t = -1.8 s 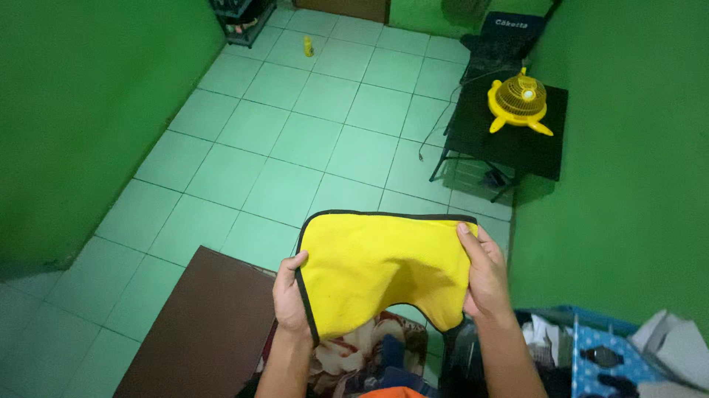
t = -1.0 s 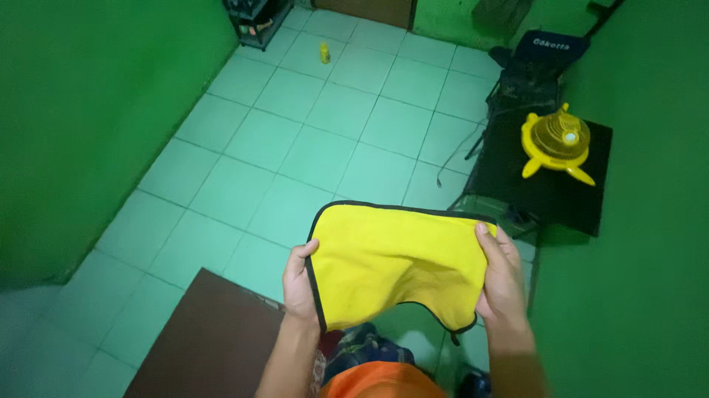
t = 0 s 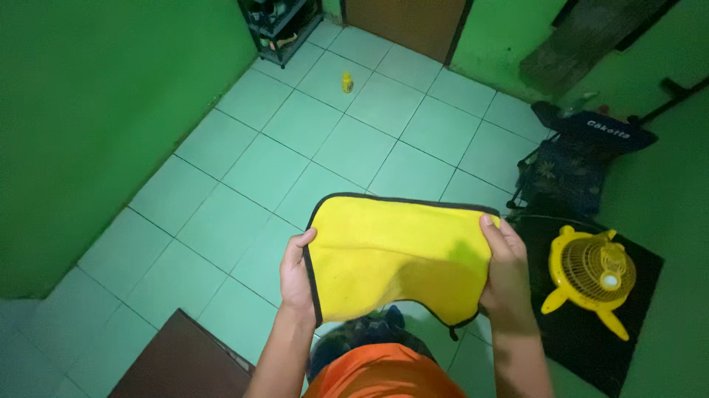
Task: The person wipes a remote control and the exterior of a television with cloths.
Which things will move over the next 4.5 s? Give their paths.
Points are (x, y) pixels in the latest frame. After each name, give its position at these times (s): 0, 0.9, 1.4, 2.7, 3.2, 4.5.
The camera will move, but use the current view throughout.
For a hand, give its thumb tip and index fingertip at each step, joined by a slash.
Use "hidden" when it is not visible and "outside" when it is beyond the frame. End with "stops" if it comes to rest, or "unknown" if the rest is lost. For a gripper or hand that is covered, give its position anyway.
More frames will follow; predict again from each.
yellow cloth with black trim: (397, 254) (431, 79) (433, 1) (291, 197) (292, 336) outside
left hand: (310, 231)/(345, 220) (365, 21)/(397, 37) outside (377, 158)/(363, 189) (402, 320)/(370, 348) outside
right hand: (485, 217)/(466, 213) (518, 76)/(508, 76) (514, 33)/(508, 32) (240, 293)/(256, 280) outside outside

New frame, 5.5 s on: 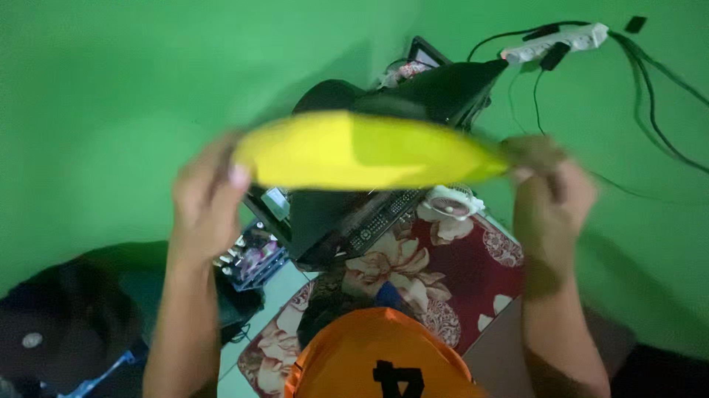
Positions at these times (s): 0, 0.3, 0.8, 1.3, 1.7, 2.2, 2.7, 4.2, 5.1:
yellow cloth with black trim: (368, 153) (368, 194) (341, 187) (317, 195) (310, 207) (307, 211) (309, 203) (391, 149) (354, 207)
left hand: (242, 170)/(255, 140) (242, 178)/(252, 161) (313, 156)/(306, 140) (331, 196)/(334, 164) (334, 214)/(345, 181) (331, 215)/(343, 183) (331, 205)/(345, 180) (408, 144)/(419, 123) (339, 214)/(346, 183)
right hand: (525, 165)/(513, 163) (490, 162)/(482, 154) (408, 184)/(427, 162) (315, 224)/(346, 204) (305, 240)/(334, 227) (297, 247)/(327, 232) (292, 240)/(318, 218) (375, 172)/(407, 158) (316, 250)/(342, 226)

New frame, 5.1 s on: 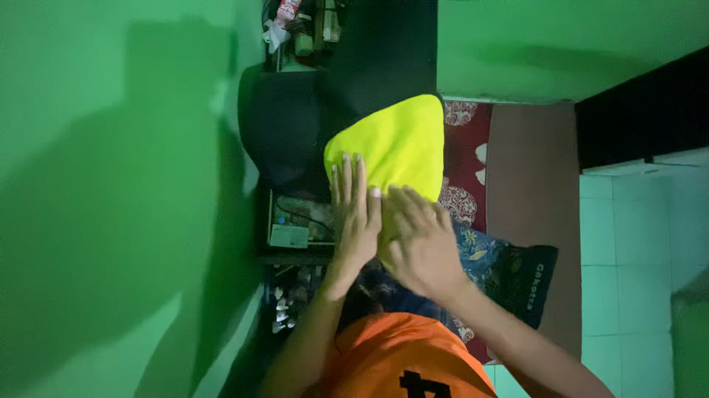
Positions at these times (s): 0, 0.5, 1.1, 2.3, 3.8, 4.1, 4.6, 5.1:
yellow cloth with black trim: (390, 171) (385, 139) (376, 70) (390, 183) (375, 46) (376, 86) (389, 177) (374, 147)
left hand: (377, 190)/(359, 156) (392, 130)/(374, 92) (370, 55)/(356, 25) (381, 182)/(373, 149) (371, 25)/outside (368, 78)/(353, 49) (362, 188)/(346, 159) (339, 175)/(327, 147)
right hand: (394, 242)/(395, 199) (389, 132)/(400, 97) (376, 41)/(386, 9) (388, 195)/(392, 151) (374, 27)/outside (376, 77)/(385, 37) (377, 194)/(377, 145) (335, 169)/(327, 123)

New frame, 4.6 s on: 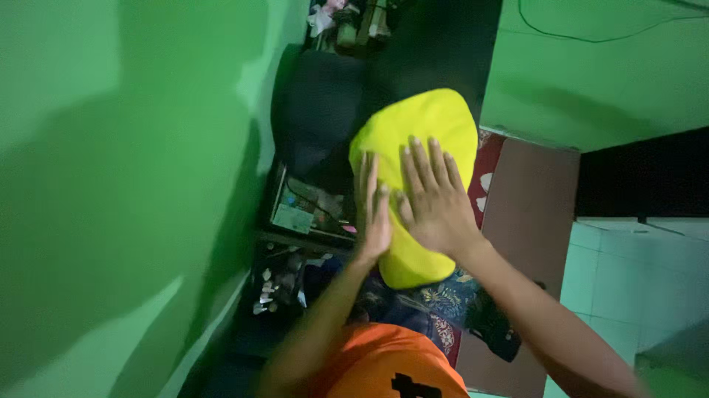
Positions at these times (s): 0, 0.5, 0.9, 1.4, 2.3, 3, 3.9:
yellow cloth with black trim: (414, 182) (404, 151) (376, 101) (379, 144) (356, 140) (351, 147) (368, 168)
left hand: (385, 188)/(374, 156) (363, 171)/(357, 141) (356, 112)/(336, 81) (371, 146)/(353, 108) (388, 132)/(387, 92) (376, 142)/(389, 106) (401, 160)/(396, 116)
right hand: (401, 196)/(410, 149) (363, 163)/(364, 117) (339, 93)/(352, 63) (368, 133)/(392, 100) (383, 139)/(378, 122) (368, 157)/(361, 138) (395, 158)/(390, 141)

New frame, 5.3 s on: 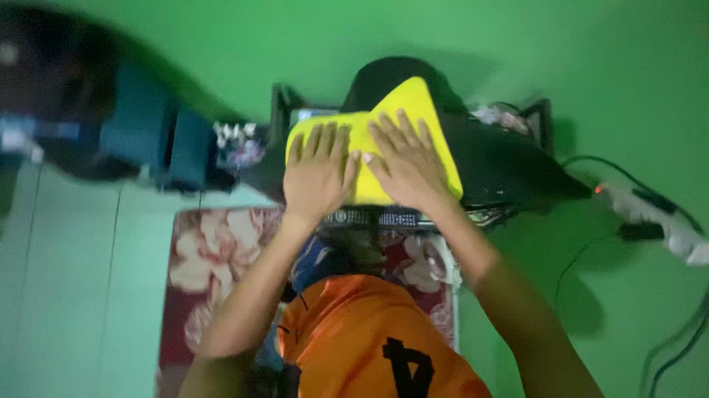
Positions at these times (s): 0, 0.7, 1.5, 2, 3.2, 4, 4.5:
yellow cloth with black trim: (374, 149) (367, 146) (333, 145) (352, 157) (353, 146) (407, 164) (394, 169)
left hand: (355, 156)/(340, 123) (362, 159)/(334, 137) (336, 155)/(310, 149) (350, 160)/(323, 164) (349, 155)/(319, 150) (403, 173)/(364, 166) (383, 168)/(350, 158)
right hand: (367, 161)/(372, 128) (391, 171)/(379, 138) (337, 163)/(306, 148) (362, 173)/(337, 156) (369, 167)/(343, 149) (403, 186)/(384, 161) (385, 188)/(386, 159)

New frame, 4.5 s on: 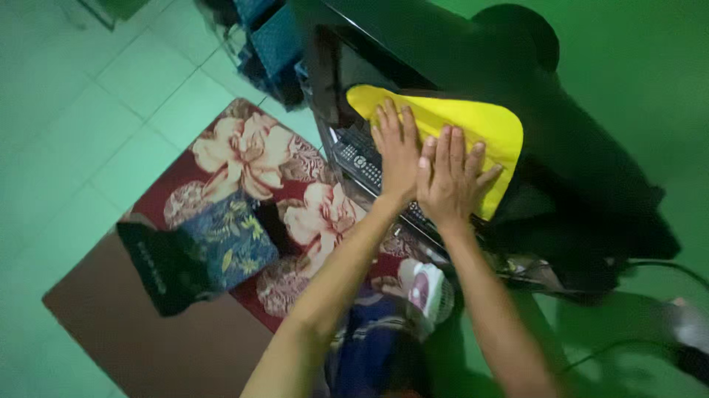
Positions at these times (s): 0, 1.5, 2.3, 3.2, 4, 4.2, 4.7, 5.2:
yellow cloth with black trim: (445, 146) (409, 113) (420, 83) (442, 189) (397, 160) (382, 165) (425, 199) (370, 129)
left hand: (434, 138)/(404, 104) (396, 102)/(371, 79) (402, 70)/(376, 44) (415, 174)/(386, 157) (385, 144)/(363, 136) (363, 152)/(347, 146) (427, 187)/(407, 162) unknown
right hand: (423, 163)/(443, 131) (404, 105)/(408, 76) (413, 76)/(425, 41) (409, 185)/(400, 152) (373, 161)/(352, 136) (363, 164)/(346, 137) (425, 197)/(413, 164) (371, 100)/(368, 80)

